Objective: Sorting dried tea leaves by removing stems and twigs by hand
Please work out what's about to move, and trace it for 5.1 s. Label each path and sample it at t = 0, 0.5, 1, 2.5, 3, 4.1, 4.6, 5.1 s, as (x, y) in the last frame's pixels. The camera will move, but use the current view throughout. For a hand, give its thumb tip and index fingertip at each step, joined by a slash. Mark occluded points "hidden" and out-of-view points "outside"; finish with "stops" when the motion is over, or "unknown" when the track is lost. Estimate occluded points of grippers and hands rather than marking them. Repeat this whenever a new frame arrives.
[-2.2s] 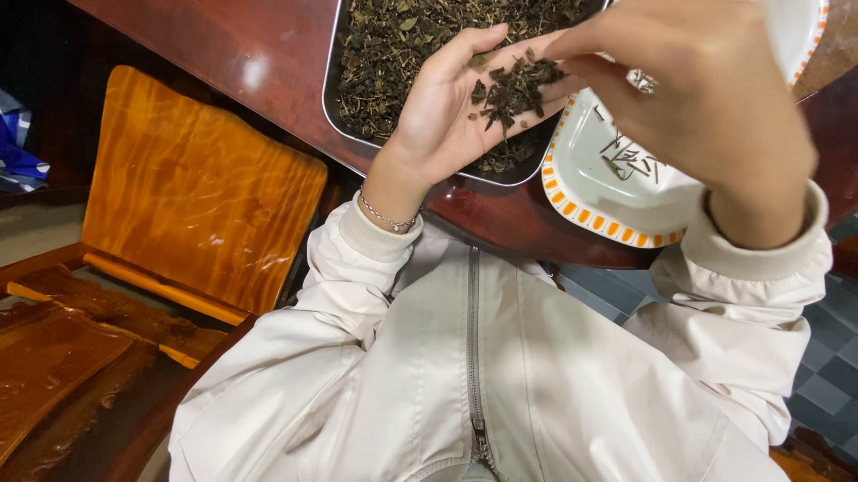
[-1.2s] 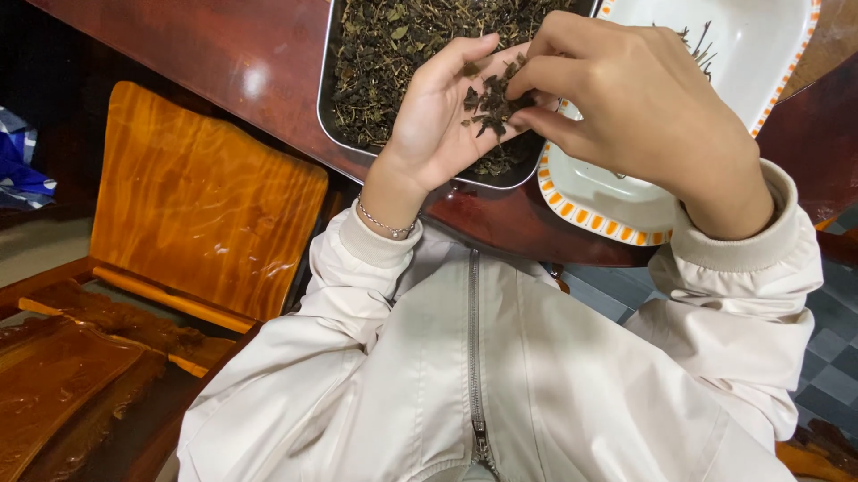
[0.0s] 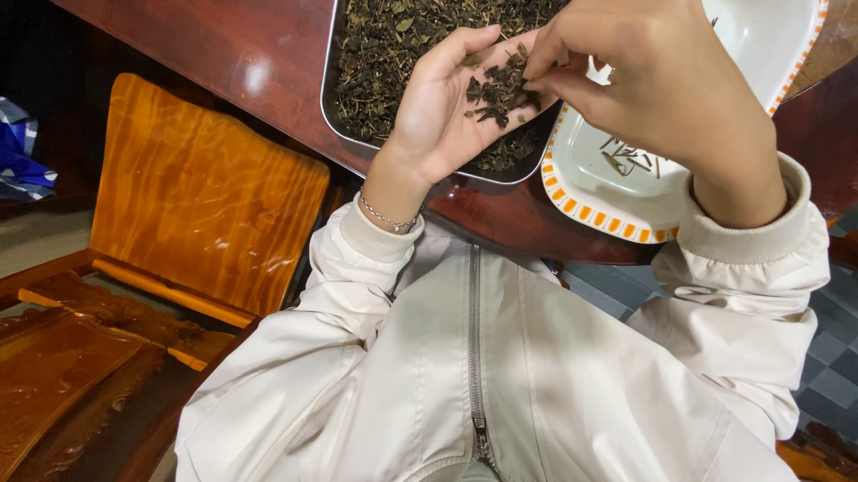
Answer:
small handful of dried tea leaves: (503, 88) (498, 92) (496, 95) (507, 92) (501, 91) (499, 76) (489, 91) (485, 91)
left hand: (494, 31)/(556, 31) (499, 33)/(557, 30) (501, 33)/(529, 50) (524, 49)/(551, 12) (525, 47)/(550, 15) (485, 16)/(554, 8) (480, 7)/(547, 26) (479, 8)/(563, 19)
right hand: (551, 70)/(541, 78) (531, 84)/(531, 86) (524, 89)/(527, 89) (553, 25)/(553, 31) (550, 24)/(546, 36) (584, 56)/(568, 38) (505, 106)/(511, 82) (505, 84)/(489, 91)

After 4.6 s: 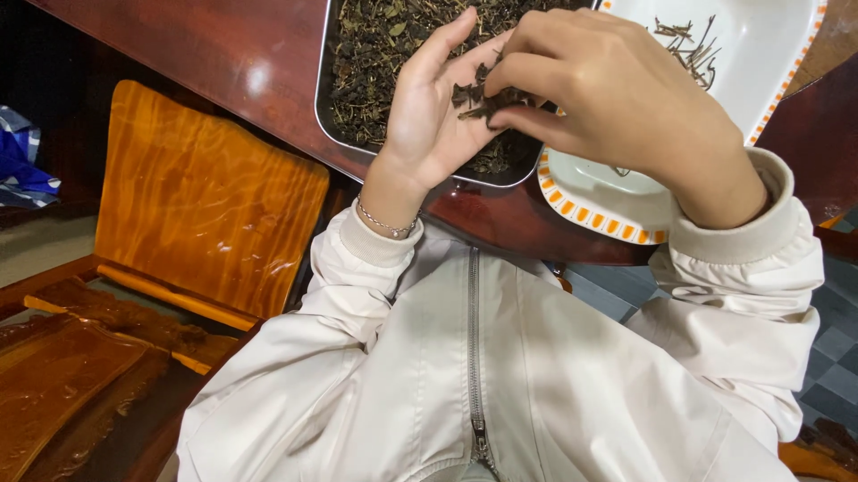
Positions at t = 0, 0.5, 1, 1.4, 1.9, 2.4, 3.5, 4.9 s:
small handful of dried tea leaves: (483, 96) (479, 96) (486, 122) (495, 107) (486, 126) (510, 93) stops
left hand: (472, 13)/(540, 30) (470, 14)/(556, 23) (479, 19)/(538, 66) (480, 22)/(493, 85) (483, 21)/(507, 86) (494, 36)/(569, 33) (488, 31)/(571, 37) (486, 25)/(565, 35)
right hand: (500, 111)/(505, 87) (499, 89)/(483, 97) (496, 91)/(520, 100) (484, 93)/(486, 86) (479, 83)/(500, 99) (664, 60)/(680, 29) (674, 72)/(684, 38) (560, 51)/(560, 48)

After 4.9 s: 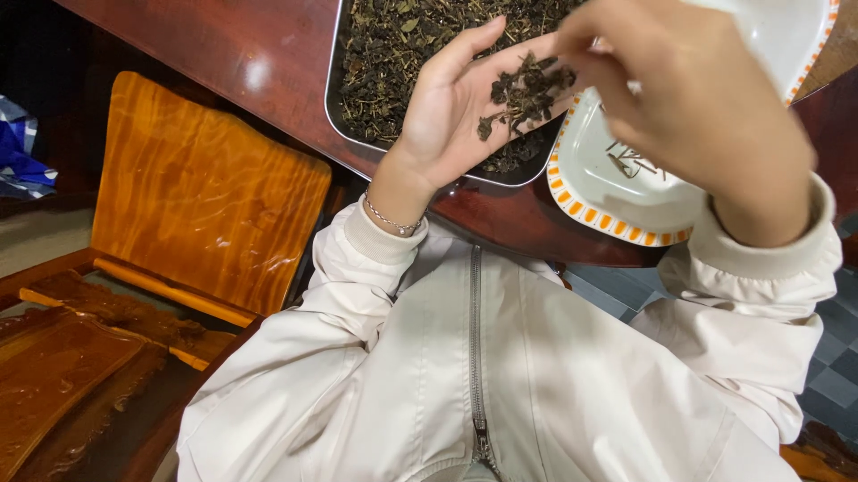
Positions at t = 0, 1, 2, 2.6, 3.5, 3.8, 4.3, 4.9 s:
small handful of dried tea leaves: (527, 92) (488, 111) hidden hidden hidden hidden hidden hidden
large handful of dried tea leaves and stems: hidden hidden hidden hidden (504, 36) (510, 43) (503, 57) (500, 56)
left hand: (503, 23)/(582, 36) (502, 21)/(585, 30) (518, 40)/(546, 5) (499, 70)/outside (475, 4)/outside (484, 9)/outside (463, 27)/(496, 13) (468, 27)/(503, 1)
right hand: (574, 51)/(574, 48) (507, 113)/(510, 116) (716, 81)/(704, 61) (686, 105)/(702, 55) (674, 74)/(701, 56) (644, 67)/(637, 19) (535, 88)/(538, 62) (552, 43)/(533, 27)

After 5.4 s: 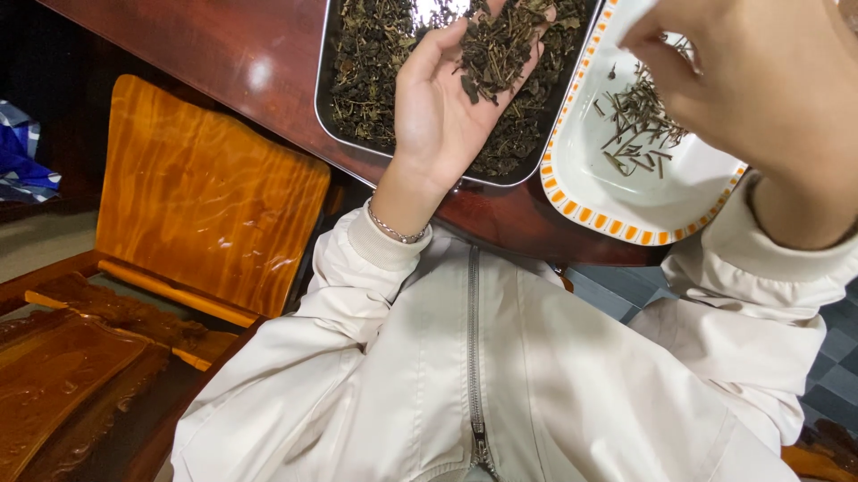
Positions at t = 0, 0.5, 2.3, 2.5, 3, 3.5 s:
large handful of dried tea leaves and stems: (500, 51) (507, 64) (514, 64) (508, 74) (506, 77) (508, 69)
left hand: (463, 25)/(501, 3) (482, 35)/(524, 2) (484, 31)/(537, 1) (487, 34)/(519, 31) (487, 33)/(521, 33) (486, 26)/(538, 14)
right hand: (651, 44)/(635, 43) (546, 42)/(543, 44) (585, 57)/(571, 37) (530, 64)/(518, 46) (519, 51)/(521, 51) (539, 27)/(532, 17)

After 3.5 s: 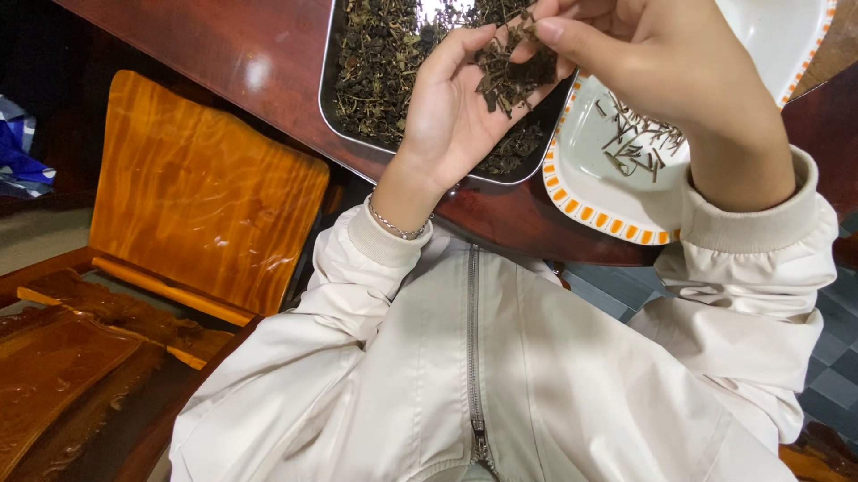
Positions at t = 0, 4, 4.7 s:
right hand: (545, 28)/(537, 18) (701, 59)/(689, 29) (520, 65)/(505, 54)

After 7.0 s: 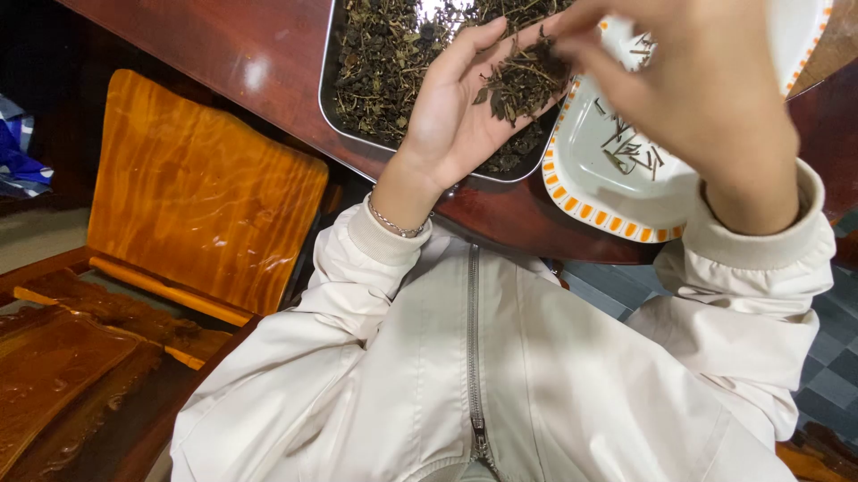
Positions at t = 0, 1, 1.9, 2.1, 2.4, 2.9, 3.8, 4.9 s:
large handful of dried tea leaves and stems: (523, 80) (510, 80) (511, 81) (511, 82) (513, 80) (520, 76) (506, 71) hidden
left hand: (501, 22)/(562, 18) (495, 20)/(541, 21) (495, 21)/(545, 19) (493, 21)/(547, 16) (496, 21)/(557, 10) (500, 22)/(566, 14) (510, 33)/(538, 3) (484, 42)/(503, 10)
right hand: (545, 50)/(543, 41) (530, 54)/(533, 49) (540, 46)/(529, 36) (538, 49)/(527, 39) (549, 47)/(539, 36) (697, 27)/(723, 31) (697, 67)/(707, 77) (701, 91)/(724, 38)

